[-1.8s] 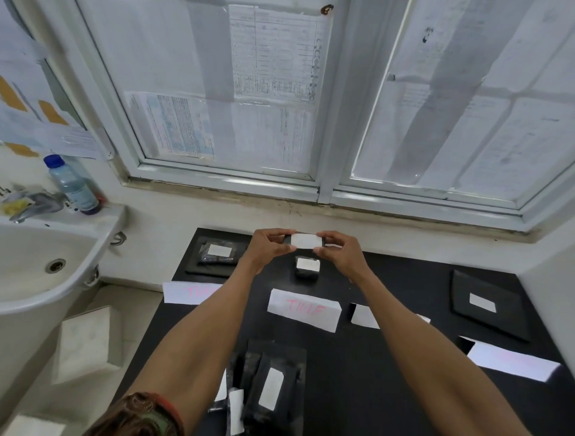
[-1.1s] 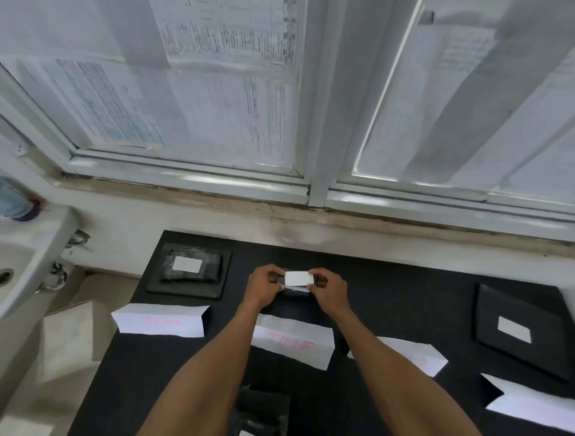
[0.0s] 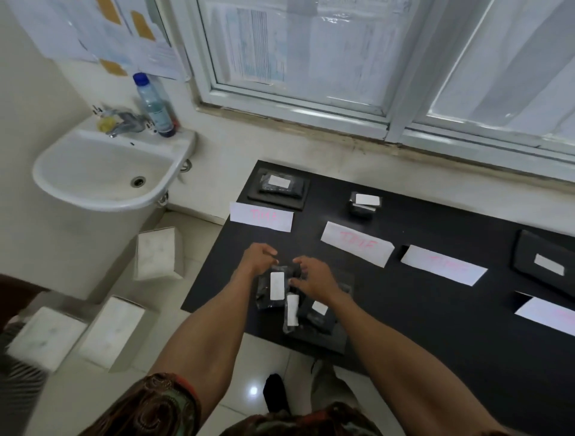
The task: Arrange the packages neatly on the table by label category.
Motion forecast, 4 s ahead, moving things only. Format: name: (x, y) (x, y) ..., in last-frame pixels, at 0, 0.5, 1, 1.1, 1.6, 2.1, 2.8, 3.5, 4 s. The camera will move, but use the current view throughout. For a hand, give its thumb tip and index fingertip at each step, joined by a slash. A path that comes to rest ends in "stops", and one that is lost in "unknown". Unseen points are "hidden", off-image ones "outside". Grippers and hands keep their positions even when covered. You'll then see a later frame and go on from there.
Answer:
small slim white-labeled package: (292, 310) (292, 314) (299, 276) (306, 269) (350, 243) (392, 244) (441, 233) (433, 229) (437, 232)
left hand: (275, 264)/(276, 257) (275, 287)/(273, 279) (299, 271)/(297, 264) (304, 266)/(305, 260) (346, 251)/(348, 226) (382, 247)/(388, 235) (440, 219)/(445, 217) (430, 216)/(429, 209) (313, 238)/(314, 232)
right hand: (288, 284)/(294, 265) (285, 335)/(285, 289) (294, 303)/(297, 252) (301, 297)/(304, 247) (359, 261)/(363, 249) (407, 255)/(409, 245) (466, 230)/(461, 223) (449, 224)/(448, 212) (347, 246)/(346, 235)

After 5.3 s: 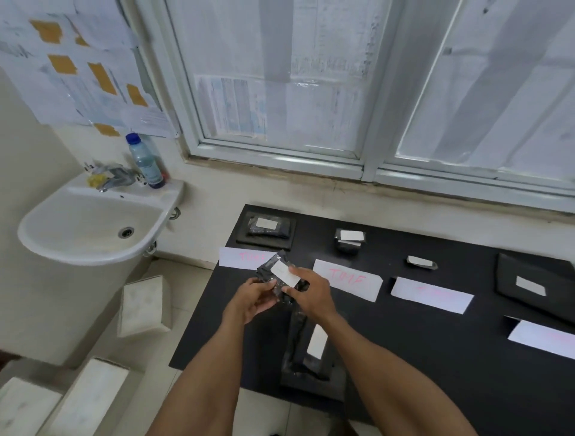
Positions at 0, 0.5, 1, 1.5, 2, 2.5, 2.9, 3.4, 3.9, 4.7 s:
small flat black labeled package: (351, 236) (351, 236) (346, 236) (363, 217) (349, 226) stops
crinkled plastic-wrapped black package: (282, 275) (320, 230) (320, 229) (348, 237) (347, 242) stops
medium rectangular black package: (316, 344) (316, 344) (316, 344) (316, 344) (316, 344) (316, 344) (317, 347) (324, 349) (376, 286) (393, 250)
left hand: (277, 285)/(271, 281) (320, 238)/(310, 237) (321, 236)/(313, 234) (349, 243)/(342, 242) (325, 241)/(321, 245) (312, 257)/(307, 252) (317, 319)/(308, 317) (326, 334)/(317, 328) (374, 277)/(371, 276) (395, 242)/(388, 240)
right hand: (284, 291)/(291, 270) (350, 234)/(354, 217) (348, 244)/(351, 228) (363, 225)/(365, 210) (354, 234)/(352, 216) (330, 253)/(338, 232) (319, 322)/(336, 321) (328, 332)/(331, 327) (394, 269)/(393, 284) (428, 262)/(423, 248)

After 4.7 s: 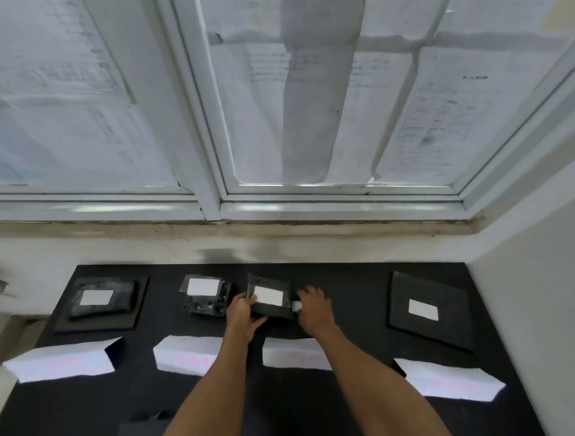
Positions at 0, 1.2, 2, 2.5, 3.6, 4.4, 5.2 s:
small slim white-labeled package: (297, 307) (297, 287) (302, 292) (302, 292) (302, 292) hidden (307, 296)
medium rectangular black package: (270, 297) (289, 291) (294, 297) stops
large flat black taped package: (144, 427) (144, 427) outside outside (434, 310) (323, 264) (293, 251)
left hand: (256, 301)/(253, 294) (277, 297)/(270, 290) outside outside (376, 296)/(344, 277) (278, 275)/(275, 266) (254, 263)/(249, 257)
right hand: (302, 315)/(299, 293) (296, 298)/(297, 272) outside outside (436, 302)/(441, 287) (357, 278)/(353, 269) (313, 308)/(312, 286)

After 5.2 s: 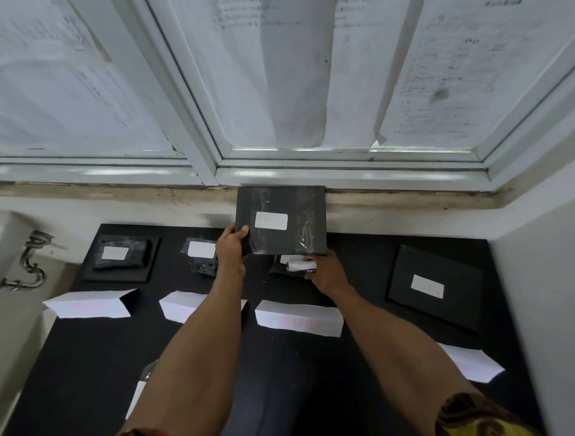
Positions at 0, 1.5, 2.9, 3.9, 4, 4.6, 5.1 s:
small slim white-labeled package: (302, 265) (314, 272) (334, 276) (427, 285) (428, 286) (429, 283) (430, 290)
medium rectangular black package: (289, 264) (298, 267) (326, 262) (313, 268) (313, 268) (318, 267) (297, 277)
large flat black taped package: (281, 220) (285, 225) (304, 263) stops
left hand: (247, 230)/(244, 224) (252, 240)/(247, 231) (279, 272)/(277, 266) (325, 263)/(312, 257) (324, 264)/(310, 257) (333, 266)/(317, 257) (195, 313)/(198, 306)
right hand: (305, 277)/(308, 256) (315, 284)/(320, 272) (342, 278)/(340, 269) (431, 297)/(437, 285) (432, 297)/(437, 285) (425, 285)/(432, 269) (259, 293)/(269, 276)

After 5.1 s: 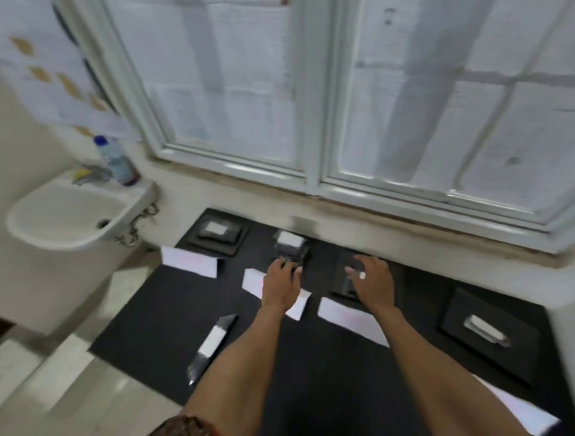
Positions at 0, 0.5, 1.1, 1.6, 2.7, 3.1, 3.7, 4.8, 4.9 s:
small flat black labeled package: (289, 239) (289, 239) (289, 239) (289, 239) (289, 239) (289, 239) (289, 239) (316, 224) (312, 224)
long thin black package: (211, 344) (214, 343) (221, 283) (214, 222) hidden hidden (198, 213) (237, 208) (239, 205)
left hand: (298, 268)/(297, 267) (158, 352)/(172, 348) (165, 287)/(175, 278) (156, 245)/(161, 236) (213, 168)/(223, 147) (240, 184)/(250, 163) (227, 215)/(232, 204) (238, 215)/(244, 212) (245, 213)/(251, 210)
right hand: (348, 270)/(355, 261) (180, 349)/(212, 324) (209, 297)/(220, 273) (218, 224)/(214, 209) (303, 174)/(331, 139) (322, 196)/(345, 164) (286, 235)/(302, 215) (309, 230)/(319, 223) (305, 229)/(314, 221)

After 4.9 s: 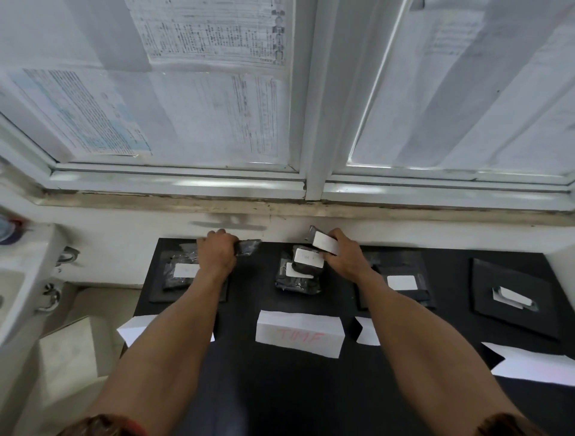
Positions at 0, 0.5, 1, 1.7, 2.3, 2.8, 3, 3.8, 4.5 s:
small flat black labeled package: (324, 242) (309, 256) (331, 268) (299, 268) hidden hidden hidden hidden hidden
small boxy black package: (308, 261) (306, 247) (324, 265) (294, 278) hidden hidden hidden hidden hidden
crinkled plastic-wrapped black package: (297, 277) (297, 277) (297, 277) (297, 277) (297, 277) (297, 277) (297, 277) (266, 286) (199, 272)
long thin black package: (221, 247) (238, 244) (240, 245) (256, 243) (309, 269) (299, 264) (309, 269) (295, 266) (291, 265)
left hand: (229, 251)/(235, 243) (246, 247)/(251, 240) (247, 250)/(254, 241) (263, 252)/(270, 234) (312, 277)/(319, 259) (304, 271)/(303, 257) (312, 283)/(310, 251) (250, 303)/(259, 264) (176, 289)/(190, 250)
right hand: (321, 254)/(328, 239) (313, 266)/(316, 248) (338, 280)/(340, 260) (304, 281)/(305, 259) (351, 281)/(368, 241) (317, 285)/(312, 244) (319, 279)/(317, 257) (313, 281)/(312, 261) (306, 281)/(307, 253)

